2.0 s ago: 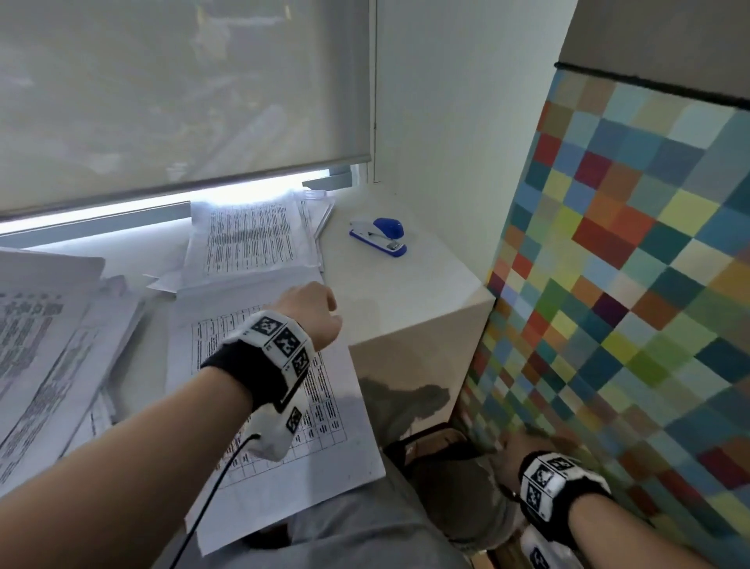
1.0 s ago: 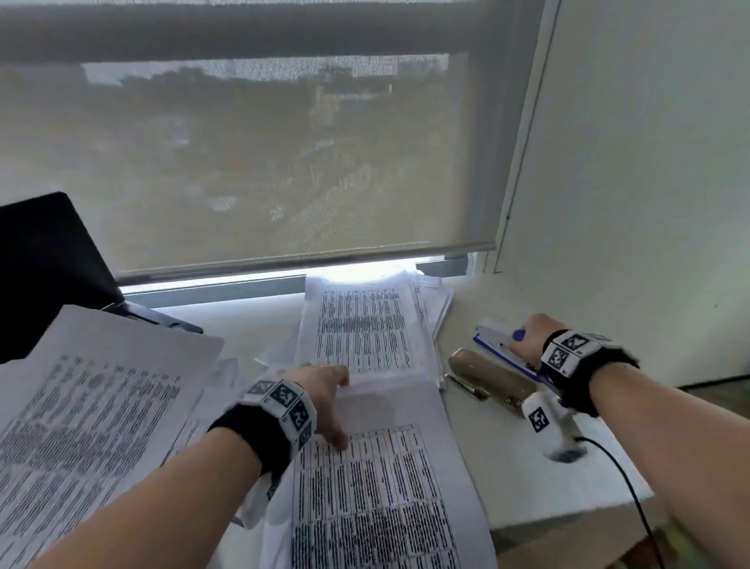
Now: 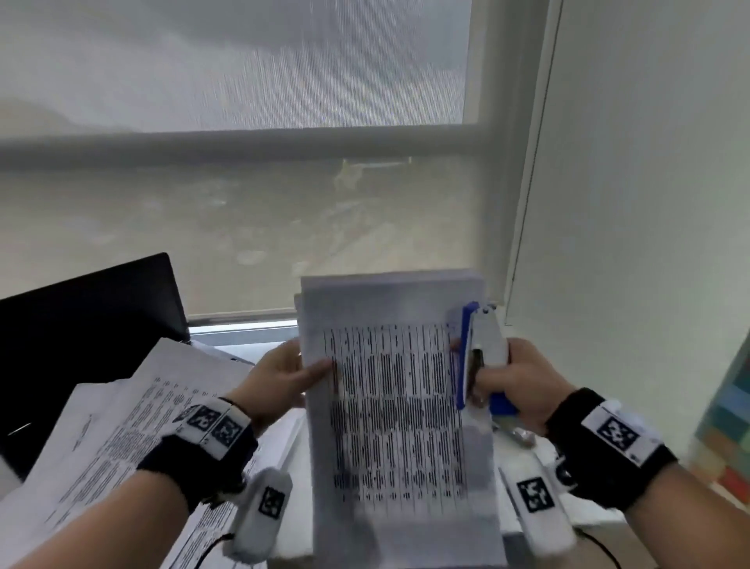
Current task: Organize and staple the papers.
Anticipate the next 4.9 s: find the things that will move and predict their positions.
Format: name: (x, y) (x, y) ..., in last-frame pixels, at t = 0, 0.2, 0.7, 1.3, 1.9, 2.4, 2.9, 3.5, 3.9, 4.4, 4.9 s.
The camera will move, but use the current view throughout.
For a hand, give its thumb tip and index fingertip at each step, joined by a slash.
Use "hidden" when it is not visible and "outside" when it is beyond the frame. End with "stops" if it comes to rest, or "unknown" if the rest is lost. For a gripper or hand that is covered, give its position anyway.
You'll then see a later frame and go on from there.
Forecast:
blue and white stapler: (483, 358) (479, 285) (467, 351) (470, 329) (394, 196) (429, 206) (512, 365) (493, 380) (506, 388) stops
brown metal stapler: (518, 432) (518, 432) (518, 432) (518, 432) (518, 432) (518, 432) (518, 432) (518, 432) (500, 414) (489, 380) (384, 453)
set of printed sheets: (396, 411) (394, 304) (395, 352) (395, 368) (421, 397) (382, 419) (196, 444) (184, 444) stops
set of printed sheets: (390, 368) (390, 368) (390, 368) (390, 368) (390, 368) (390, 368) (390, 368) (392, 372) (389, 366) (399, 486) (400, 496)
left hand: (352, 363)/(329, 352) (339, 286)/(327, 281) (346, 334)/(325, 323) (324, 334)/(328, 321) (365, 340)/(369, 327) (338, 363)/(340, 361) (196, 360)/(182, 339) (371, 432)/(372, 412) (366, 402)/(363, 410) (374, 522)/(373, 475) (351, 506)/(328, 439)
right hand: (477, 393)/(464, 374) (458, 321)/(448, 296) (448, 371)/(457, 353) (455, 360)/(456, 342) (355, 181)/(374, 205) (410, 180)/(412, 203) (480, 354)/(515, 369) (479, 361)/(491, 360) (508, 417)/(515, 410) (496, 389)/(499, 374) (376, 446)/(386, 435)

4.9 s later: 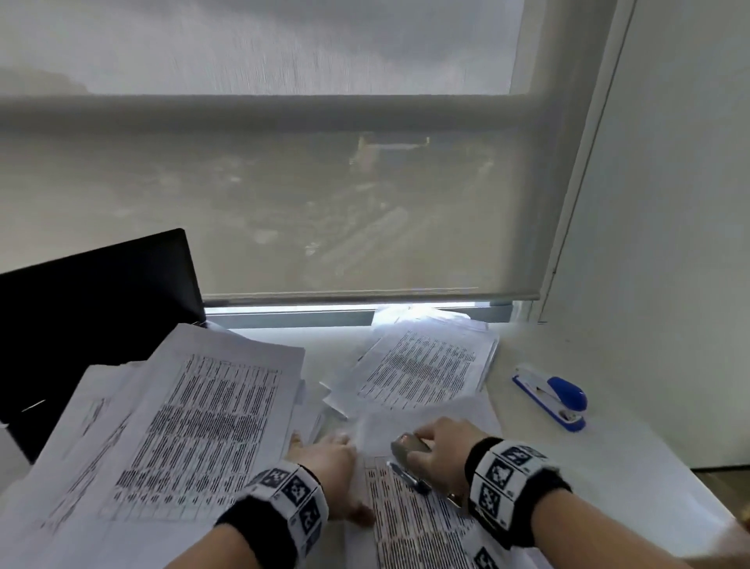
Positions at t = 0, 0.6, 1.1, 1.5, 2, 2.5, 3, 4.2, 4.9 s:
brown metal stapler: (414, 460) (377, 416) (444, 436) (417, 422) (473, 430) (460, 424) (547, 444) outside (535, 422)
set of printed sheets: (428, 504) (434, 473) (431, 499) (431, 491) (442, 505) (442, 501) (454, 525) outside (462, 513)
left hand: (378, 516)/(351, 438) (375, 513)/(362, 439) (418, 514)/(384, 450) (416, 533)/(396, 443) (413, 515)/(386, 452) (422, 528)/(395, 429) (410, 527)/(405, 444) (466, 505)/(458, 488) (436, 499)/(420, 397)
right hand: (406, 453)/(415, 439) (370, 404)/(378, 410) (435, 431)/(437, 421) (414, 416)/(419, 427) (467, 424)/(472, 419) (456, 418)/(463, 423) (539, 434)/(547, 428) outside (538, 372)/(559, 360)

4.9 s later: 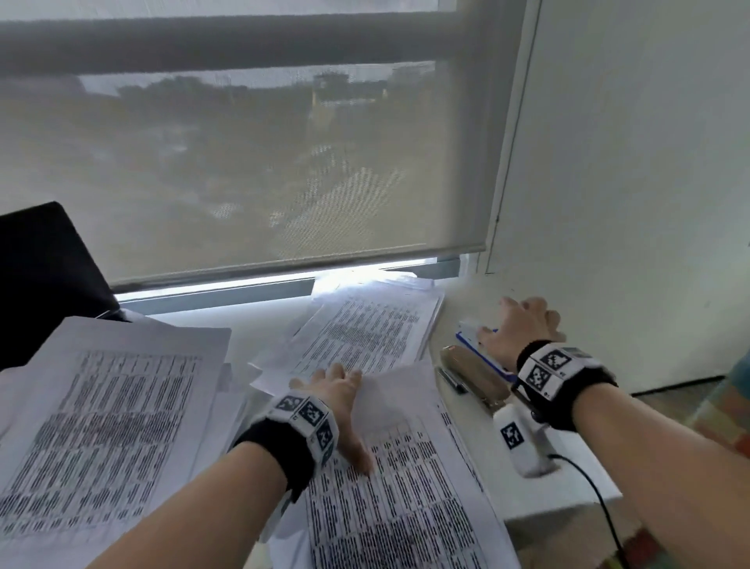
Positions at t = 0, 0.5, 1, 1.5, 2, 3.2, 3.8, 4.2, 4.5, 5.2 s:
blue and white stapler: (483, 350) (561, 304) (418, 412) (481, 282) (437, 319) (521, 109) (351, 99) (332, 116) (433, 257) (504, 355)
set of printed sheets: (393, 487) (387, 482) (383, 488) (368, 382) (332, 349) (356, 382) (377, 427) (379, 447) (237, 444) (70, 470)
left hand: (373, 472)/(358, 367) (373, 465)/(348, 381) (366, 454)/(334, 368) (285, 302)/(277, 291) (266, 310)/(231, 298) (251, 326)/(267, 297) (287, 348)/(301, 311) (287, 369)/(298, 356) (146, 362)/(149, 360) (315, 414)/(324, 378)
right hand: (477, 327)/(499, 312) (529, 324)/(533, 313) (421, 428)/(419, 428) (457, 322)/(434, 288) (411, 358)/(408, 314) (456, 90)/(484, 96) (248, 29)/(315, 109) (259, 62)/(305, 120) (398, 237)/(421, 257) (490, 347)/(508, 345)

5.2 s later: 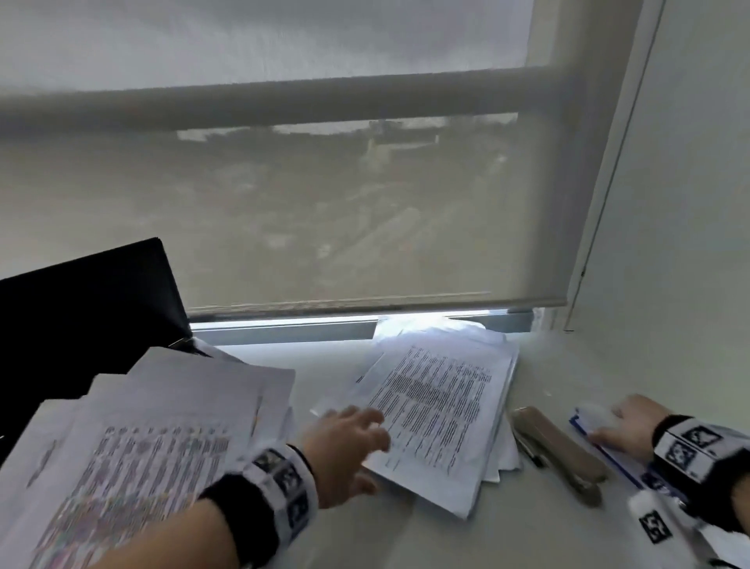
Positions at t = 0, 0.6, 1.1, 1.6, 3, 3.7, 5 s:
blue and white stapler: (604, 436) (590, 420) stops
brown metal stapler: (558, 452) (543, 438) (550, 457) (413, 496) (423, 441) (476, 467) outside
set of printed sheets: (431, 408) (436, 409) (443, 562) (429, 559) (419, 548) outside outside
left hand: (382, 482)/(392, 439) (423, 467)/(415, 467) outside/(424, 534) outside/(360, 471) (400, 565)/(391, 476) outside/(390, 496) outside/(571, 568)
right hand: (584, 423)/(611, 427) (541, 451)/(538, 419) (554, 459)/(540, 437) (413, 484)/(414, 457) (416, 434)/(430, 429) (470, 456)/(479, 436) outside

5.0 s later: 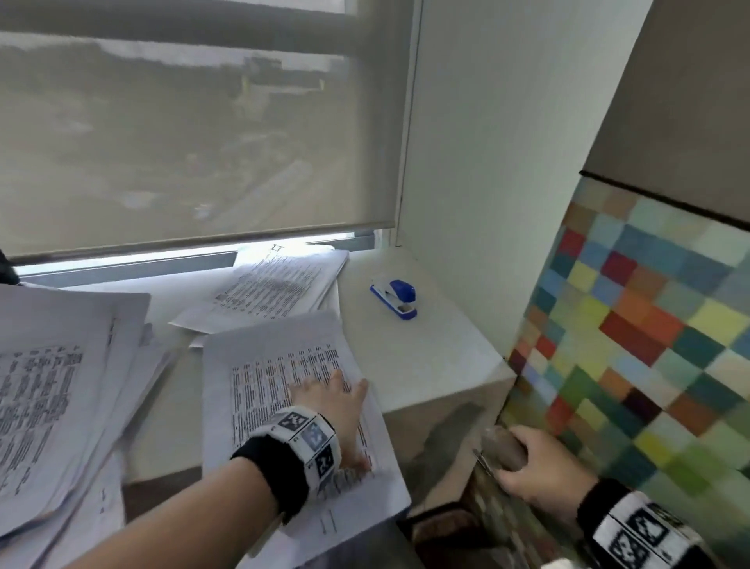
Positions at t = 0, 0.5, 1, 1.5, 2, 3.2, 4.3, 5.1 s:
blue and white stapler: (395, 298) (395, 298) (395, 298) (395, 298) (392, 297) (343, 211) (359, 177) (180, 15)
brown metal stapler: (500, 452) (504, 459) (507, 465) (409, 348) (378, 318) stops
set of printed sheets: (293, 422) (283, 421) (299, 437) (300, 418) (299, 396) (265, 258) (267, 294) (276, 311)
left hand: (367, 464)/(364, 374) (363, 462)/(365, 373) (377, 443)/(365, 380) (297, 365)/(298, 335) (281, 379)/(272, 321) (190, 227)/(183, 226) (169, 256)/(183, 242) (186, 250)/(199, 242)
right hand: (487, 472)/(488, 454) (524, 539)/(537, 526) (495, 454)/(514, 471) (404, 348)/(415, 334) (394, 295)/(408, 298) (329, 252)/(341, 243) (330, 208)/(342, 187) outside/(183, 26)

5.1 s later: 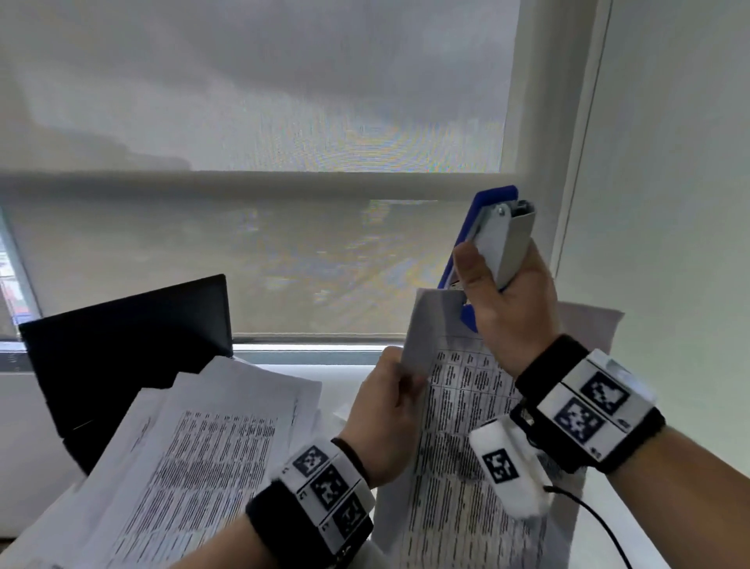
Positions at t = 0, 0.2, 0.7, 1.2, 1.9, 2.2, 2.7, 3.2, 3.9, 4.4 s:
blue and white stapler: (490, 246) (483, 250) (482, 313) (562, 412) (550, 436) (560, 438) stops
brown metal stapler: (539, 453) (539, 453) (539, 453) (539, 453) (539, 453) (529, 447) (482, 457) (476, 466) (452, 489) (406, 465)
set of printed sheets: (480, 440) (495, 450) (359, 471) (235, 456) stops
printed sheets marked IT: (434, 388) (434, 388) (434, 388) (434, 388) (428, 380) (448, 429) (438, 493) (431, 468) (437, 501) (417, 488)
left hand: (419, 375)/(420, 367) (429, 382)/(431, 370) (314, 402)/(307, 417) (340, 428)/(338, 411) (419, 432)/(418, 437) (461, 486)/(448, 504) (407, 476)/(385, 434) (393, 401)/(387, 404) (397, 478)/(380, 437) (402, 536)/(371, 451)
right hand: (465, 242)/(470, 240) (457, 243)/(466, 264) (462, 297)/(469, 315) (542, 406)/(563, 401) (531, 403)/(545, 400) (536, 463)/(543, 459) (487, 469)/(487, 465) (478, 482)/(477, 475) (453, 499)/(457, 489) (401, 470)/(402, 465)

